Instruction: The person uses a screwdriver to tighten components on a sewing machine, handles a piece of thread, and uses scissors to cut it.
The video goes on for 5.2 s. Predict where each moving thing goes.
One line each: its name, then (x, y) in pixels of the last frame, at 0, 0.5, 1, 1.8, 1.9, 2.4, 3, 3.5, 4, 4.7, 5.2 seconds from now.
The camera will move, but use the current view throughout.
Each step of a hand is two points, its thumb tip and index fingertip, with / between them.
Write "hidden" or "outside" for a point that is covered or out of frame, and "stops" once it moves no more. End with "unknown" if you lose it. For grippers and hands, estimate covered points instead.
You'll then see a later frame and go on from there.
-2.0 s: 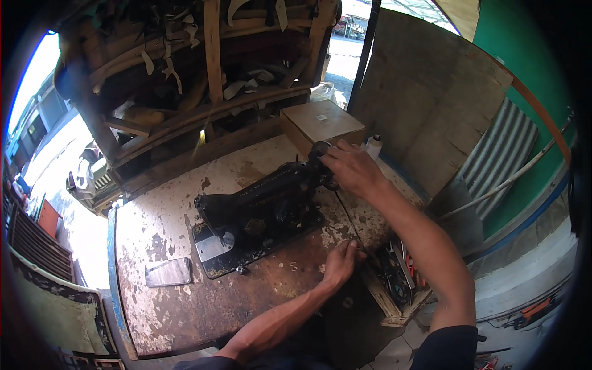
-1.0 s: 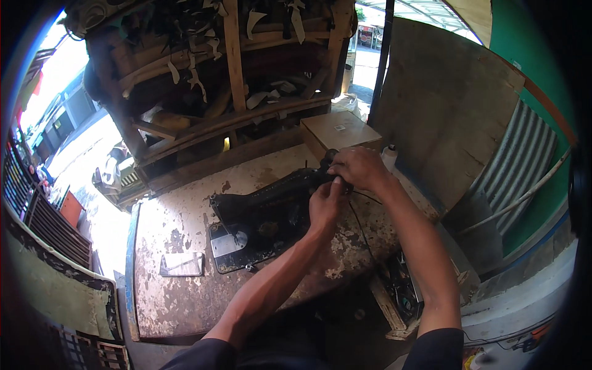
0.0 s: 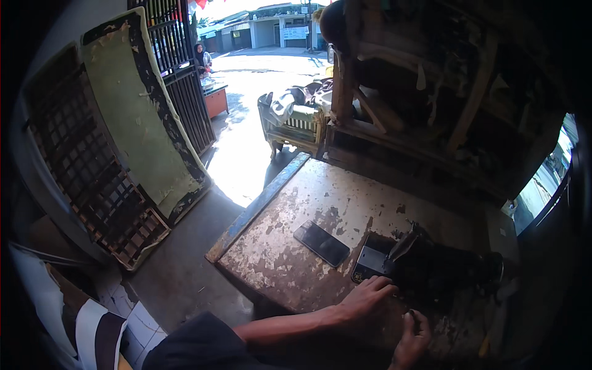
large orange-handled scissors: outside outside outside outside outside outside outside outside outside outside (404, 340)
small metal bobbin case: (396, 296) (391, 306) hidden hidden hidden hidden hidden (258, 292) (353, 318) (342, 307) (349, 317)
left hand: (388, 307)/(397, 291) (386, 311)/(392, 299) (379, 325)/(388, 316) (363, 324)/(376, 310) (361, 321)/(372, 307) (364, 315)/(372, 302) (351, 300)/(361, 290) (274, 264)/(278, 273) (358, 317)/(358, 308) (334, 302)/(342, 297) (342, 317)/(350, 312)
right hand: (408, 316)/(409, 312) (400, 314)/(395, 311) (397, 319)/(391, 315) (378, 322)/(374, 315) (376, 323)/(375, 315) (372, 335)/(371, 328) (379, 355)/(377, 349) unknown

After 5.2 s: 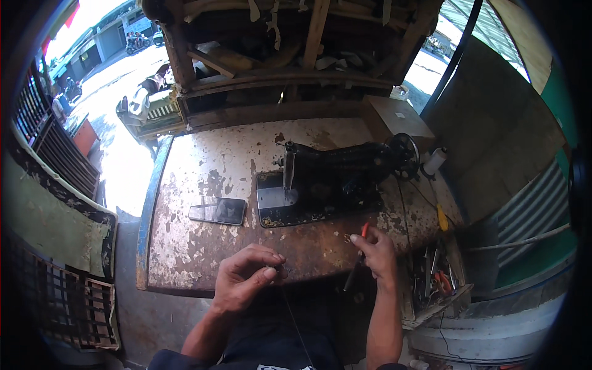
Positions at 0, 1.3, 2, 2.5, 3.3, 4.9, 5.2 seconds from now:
black smartphone: (217, 211) (217, 211) (222, 210) (229, 219) (410, 125) stops
large orange-handled scissors: (358, 256) (377, 287) (424, 283) stops
thin bobbin thread: (295, 326) (323, 336) hidden hidden hidden hidden hidden
left hand: (270, 273)/(275, 263) (279, 260)/(280, 257) (290, 323)/(293, 320) (286, 319)/(287, 315) (297, 295)/(299, 296) (300, 287)/(301, 287) (300, 285)/(301, 285)
right hand: (360, 240)/(362, 234) (359, 295)/(389, 279) (220, 230)/(227, 196) (232, 246)/(241, 203) (408, 137)/(422, 123) (334, 255)/(336, 246) (330, 248)/(335, 245)

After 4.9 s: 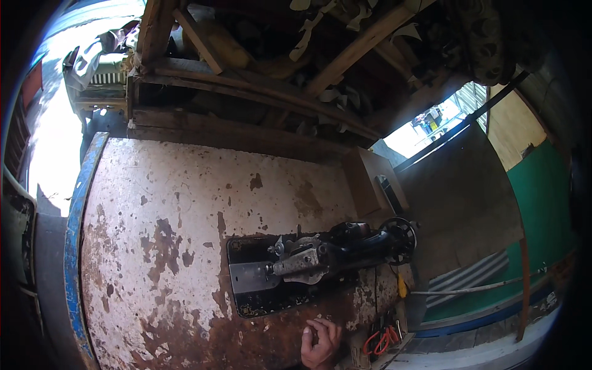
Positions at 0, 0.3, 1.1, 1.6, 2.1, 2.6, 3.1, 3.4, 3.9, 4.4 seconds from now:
white spool thread: hidden hidden hidden hidden (400, 216) (368, 214) (357, 208) (342, 199) (252, 209) (253, 228)
left hand: (255, 344)/(255, 343) (255, 343)/(255, 342) (255, 347)/(255, 345) outside (391, 212)/(387, 207) (369, 215)/(362, 208) (361, 213)/(351, 204) (343, 200)/(337, 194) (243, 208)/(246, 205) (238, 233)/(247, 227)
right hand: (308, 330)/(309, 322) (306, 327)/(310, 321) outside (378, 329)/(380, 325) (390, 268)/(390, 262) (376, 280)/(377, 269) (350, 345)/(345, 339) (337, 339)/(336, 328) (353, 331)/(350, 322) (355, 335)/(351, 326)

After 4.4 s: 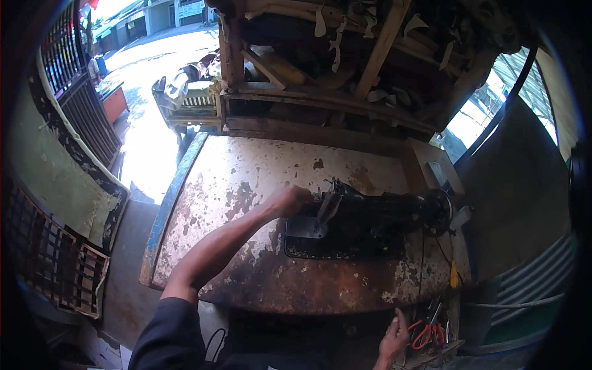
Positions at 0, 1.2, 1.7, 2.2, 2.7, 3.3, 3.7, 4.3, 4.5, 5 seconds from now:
white spool thread: (313, 198) (305, 319) (361, 341) (168, 220) (317, 171) (318, 169) (322, 169) (328, 180) (327, 183) (197, 172)
left hand: (300, 200)/(309, 198) (302, 340)/(310, 336) (326, 336)/(340, 335) (161, 214)/(160, 208) (313, 172)/(315, 168) (314, 173)/(315, 169) (319, 173)/(319, 169) (320, 182)/(321, 178) (324, 186)/(325, 178) (196, 181)/(200, 176)
right hand: (395, 320)/(395, 311) (306, 308)/(301, 298) (379, 349)/(383, 344) (340, 293)/(336, 292) (326, 281)/(326, 278) stops

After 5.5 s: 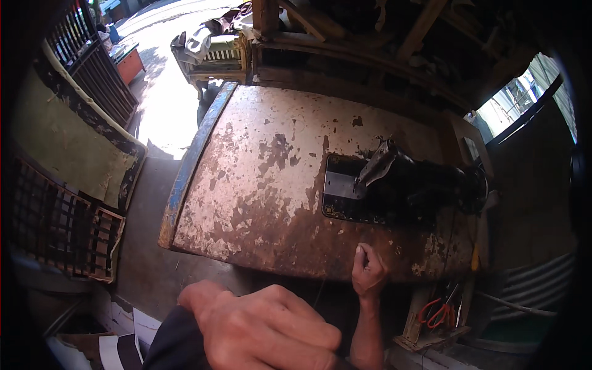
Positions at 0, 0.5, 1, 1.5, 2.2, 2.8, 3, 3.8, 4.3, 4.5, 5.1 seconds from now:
white spool thread: (321, 291) (354, 188) (358, 184) (358, 184) (354, 200) (357, 183) (358, 183) (358, 183) (361, 188) (360, 189) (353, 183)
left hand: outside (343, 198)/(342, 196) (347, 193)/(349, 190) (351, 196)/(355, 185) (352, 212)/(352, 207) (352, 190)/(353, 189) (352, 190)/(353, 188) (356, 190)/(354, 187) (356, 191)/(356, 187) (356, 192)/(355, 187) (350, 192)/(351, 183)
right hand: (362, 249)/(362, 246) (364, 249)/(364, 246) (366, 251)/(366, 248) (366, 250)/(367, 247) (369, 230)/(367, 230) (361, 235)/(361, 234) (361, 235)/(362, 234) (362, 234)/(361, 233) (364, 191)/(368, 188) (363, 194)/(367, 191) (380, 210)/(379, 207)

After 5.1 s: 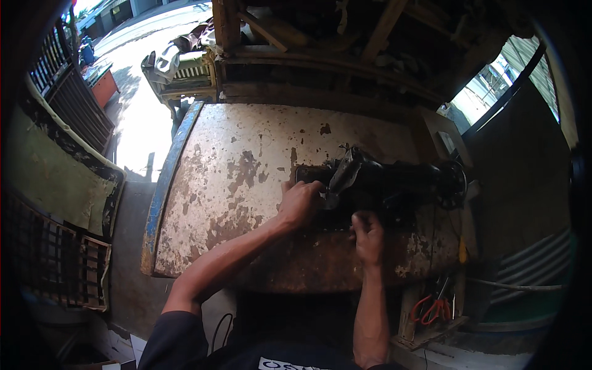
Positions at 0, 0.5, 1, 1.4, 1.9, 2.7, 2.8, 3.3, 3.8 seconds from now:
white spool thread: (325, 192) (326, 194) (326, 196) (327, 196) (323, 189) (325, 198) (327, 205) (324, 188) (277, 179)
left hand: (322, 202)/(323, 192) (322, 197)/(319, 188) (322, 193)/(319, 186) (323, 193)/(320, 186) (317, 197)/(321, 189) (323, 201)/(322, 196) (323, 205)/(320, 200) (319, 187)/(320, 182) (271, 183)/(269, 177)
right hand: (355, 216)/(354, 214) (329, 199)/(333, 197) (330, 201)/(334, 198) (334, 202)/(338, 198) (357, 247)/(356, 245) (351, 270)/(349, 271) (354, 266)/(353, 267) (382, 277)/(381, 279) (390, 284)/(389, 283)

